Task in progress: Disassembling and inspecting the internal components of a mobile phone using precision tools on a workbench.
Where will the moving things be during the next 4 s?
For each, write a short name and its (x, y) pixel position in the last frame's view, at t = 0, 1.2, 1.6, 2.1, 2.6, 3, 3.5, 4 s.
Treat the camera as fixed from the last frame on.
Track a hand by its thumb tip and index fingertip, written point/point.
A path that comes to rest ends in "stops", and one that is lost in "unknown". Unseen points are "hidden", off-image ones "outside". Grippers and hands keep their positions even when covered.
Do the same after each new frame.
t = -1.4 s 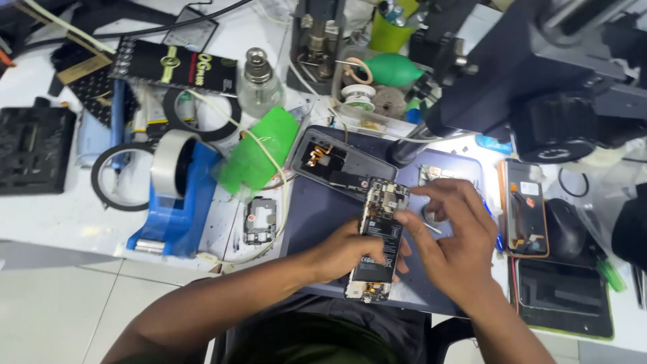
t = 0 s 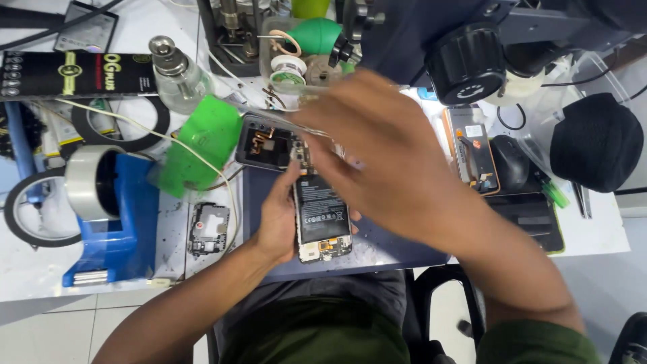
opened smartphone with exposed battery: (321, 202) (314, 188) (309, 188) (297, 183) (292, 180) (293, 180) (294, 181) (298, 183)
long metal tweezers: (298, 125) (416, 249) (399, 264) (376, 271) (357, 272) (357, 269) (356, 269) (387, 253)
left hand: (297, 162)/(351, 191) (270, 154)/(340, 148) (268, 157)/(335, 146) (253, 155)/(316, 140) (249, 152)/(310, 139) (250, 150)/(311, 139) (253, 151)/(314, 141) (256, 159)/(316, 142)
right hand: (308, 126)/(296, 127) (409, 256)/(401, 247) (379, 271)/(383, 255) (365, 274)/(358, 247) (348, 273)/(357, 277) (346, 271)/(356, 274) (345, 271)/(353, 275) (371, 252)/(371, 246)

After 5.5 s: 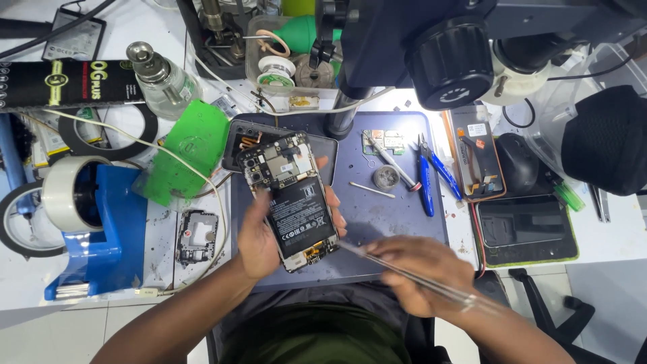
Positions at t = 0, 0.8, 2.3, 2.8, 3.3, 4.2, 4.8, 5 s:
opened smartphone with exposed battery: (294, 202) (315, 216) (315, 218) (314, 214) (309, 208) (271, 185) stops
long metal tweezers: (420, 280) (442, 205) (450, 210) (445, 210) (385, 215) (338, 237) (330, 244) (330, 244)
left hand: (262, 189)/(324, 162) (324, 228)/(351, 187) (311, 237)/(352, 190) (263, 196)/(346, 178) (261, 186)/(336, 169) (228, 187)/(268, 144) (224, 198)/(268, 143) (226, 200)/(269, 145)
right hand: (386, 275)/(387, 261) (411, 207)/(406, 199) (404, 206)/(405, 201) (397, 206)/(399, 206) (350, 222)/(357, 230) (342, 247)/(340, 244) (335, 256)/(331, 248) (332, 254)/(331, 242)

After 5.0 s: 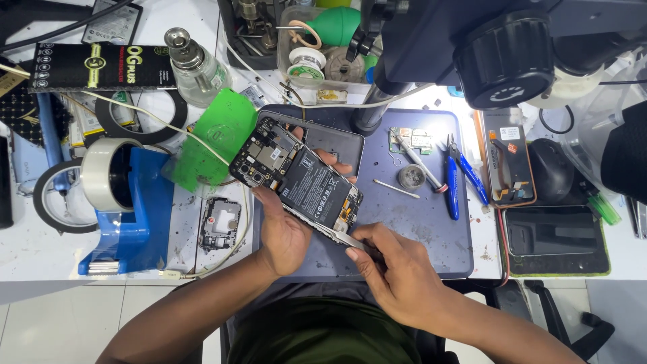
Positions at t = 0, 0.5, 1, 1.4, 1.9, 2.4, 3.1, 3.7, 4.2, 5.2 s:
opened smartphone with exposed battery: (297, 179) (302, 181) (306, 180) (311, 181) (308, 178) (310, 181) (321, 188) (330, 205) (300, 181) (307, 190)
long metal tweezers: (354, 242) (355, 240) (353, 238) (354, 237) (352, 234) (350, 229) (365, 240) (378, 267) (387, 285) (387, 231)
left hand: (257, 190)/(300, 138) (265, 196)/(305, 141) (271, 200)/(309, 145) (279, 198)/(310, 146) (281, 198)/(304, 145) (274, 194)/(314, 145) (296, 212)/(319, 154) (317, 211)/(324, 245) (264, 170)/(317, 142) (276, 191)/(320, 145)
right hand: (356, 252)/(355, 240) (355, 250)/(360, 245) (353, 248)/(359, 242) (353, 246)/(358, 239) (350, 243)/(361, 230) (349, 238)/(352, 237) (368, 244)/(347, 227) (360, 225)/(362, 231) (388, 282)/(392, 266) (387, 241)/(383, 221)

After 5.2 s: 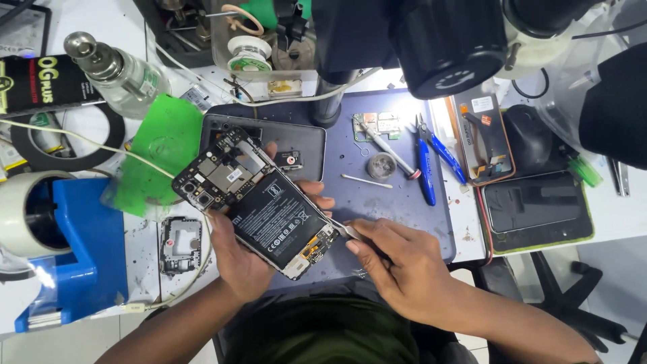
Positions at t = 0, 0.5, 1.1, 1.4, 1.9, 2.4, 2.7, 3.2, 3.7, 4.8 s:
opened smartphone with exposed battery: (257, 205) (267, 214) (268, 216) (271, 217) (280, 220) (287, 217) (290, 215) (298, 215) (289, 213) (310, 213)
long metal tweezers: (356, 235) (361, 238) (364, 238) (361, 235) (363, 232) (369, 226) (376, 220) (447, 206) (390, 221) (417, 163)
left hand: (213, 216)/(270, 148) (228, 237)/(279, 162) (233, 244)/(278, 164) (242, 238)/(279, 164) (289, 236)/(287, 169) (300, 229)/(294, 165) (301, 225)/(293, 166) (302, 219)/(296, 164) (244, 207)/(312, 161) (314, 143)/(423, 148)
right hand: (356, 247)/(351, 224) (355, 250)/(355, 224) (357, 250)/(357, 224) (352, 246)/(359, 222) (358, 239)/(364, 213) (364, 232)/(367, 210) (370, 227)/(368, 209) (416, 204)/(412, 214) (376, 225)/(365, 220) (181, 224)/(185, 241)

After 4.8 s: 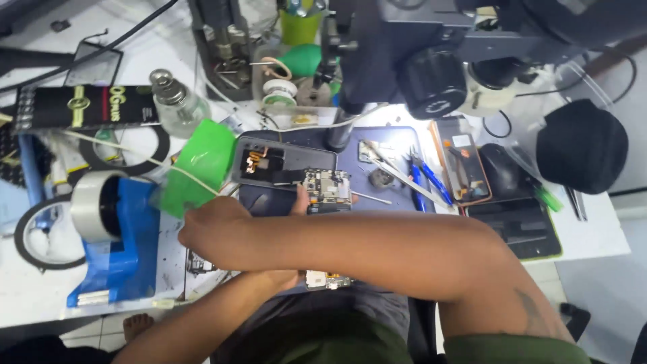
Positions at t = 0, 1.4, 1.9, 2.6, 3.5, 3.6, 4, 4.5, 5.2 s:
opened smartphone with exposed battery: (329, 207) (288, 209) (287, 211) (285, 210) (284, 211) (286, 211) (288, 212) (290, 211) (298, 216)
flat metal pry tool: hidden (378, 251) (384, 211) (375, 223) (376, 215) (374, 207) (367, 203) (370, 204) (400, 216)
left hand: (335, 153)/(412, 161) (246, 215)/(302, 171) (246, 213)/(301, 171) (245, 211)/(298, 172) (242, 205)/(304, 171) (242, 202)/(307, 171) (241, 200)/(311, 173) (244, 193)/(315, 173) (252, 199)/(324, 177)
right hand: (205, 231)/(208, 247) (358, 241)/(365, 233) (367, 219)/(361, 210) (360, 225)/(352, 222) (357, 221)/(345, 220) (360, 211)/(351, 211) (358, 209)/(348, 211) (362, 208)/(352, 211) (381, 220)/(372, 215)

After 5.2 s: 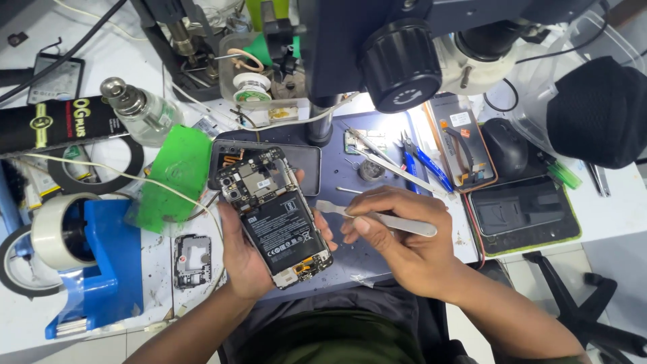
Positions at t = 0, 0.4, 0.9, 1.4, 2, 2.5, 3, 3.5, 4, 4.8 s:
opened smartphone with exposed battery: (275, 218) (280, 220) (284, 224) (286, 225) (284, 225) (288, 232) (298, 226) (294, 227) (296, 229) (276, 220)
flat metal pry tool: (376, 218) (375, 223) (376, 235) (371, 235) (373, 198) (375, 201) (366, 191) (366, 202) (373, 213) (158, 125)
left hand: (220, 206)/(302, 173) (227, 209)/(313, 178) (244, 233)/(312, 186) (250, 231)/(297, 181) (236, 216)/(307, 183) (239, 222)/(321, 195) (259, 196)/(333, 197) (246, 199)/(333, 201) (250, 199)/(337, 209) (229, 177)/(300, 204)
right hand: (358, 221)/(349, 216) (357, 224)/(349, 211) (353, 233)/(348, 220) (344, 232)/(337, 222) (362, 202)/(345, 201) (354, 211)/(339, 208) (347, 202)/(350, 204) (328, 215)/(333, 209) (330, 224)/(336, 218) (121, 133)/(112, 111)

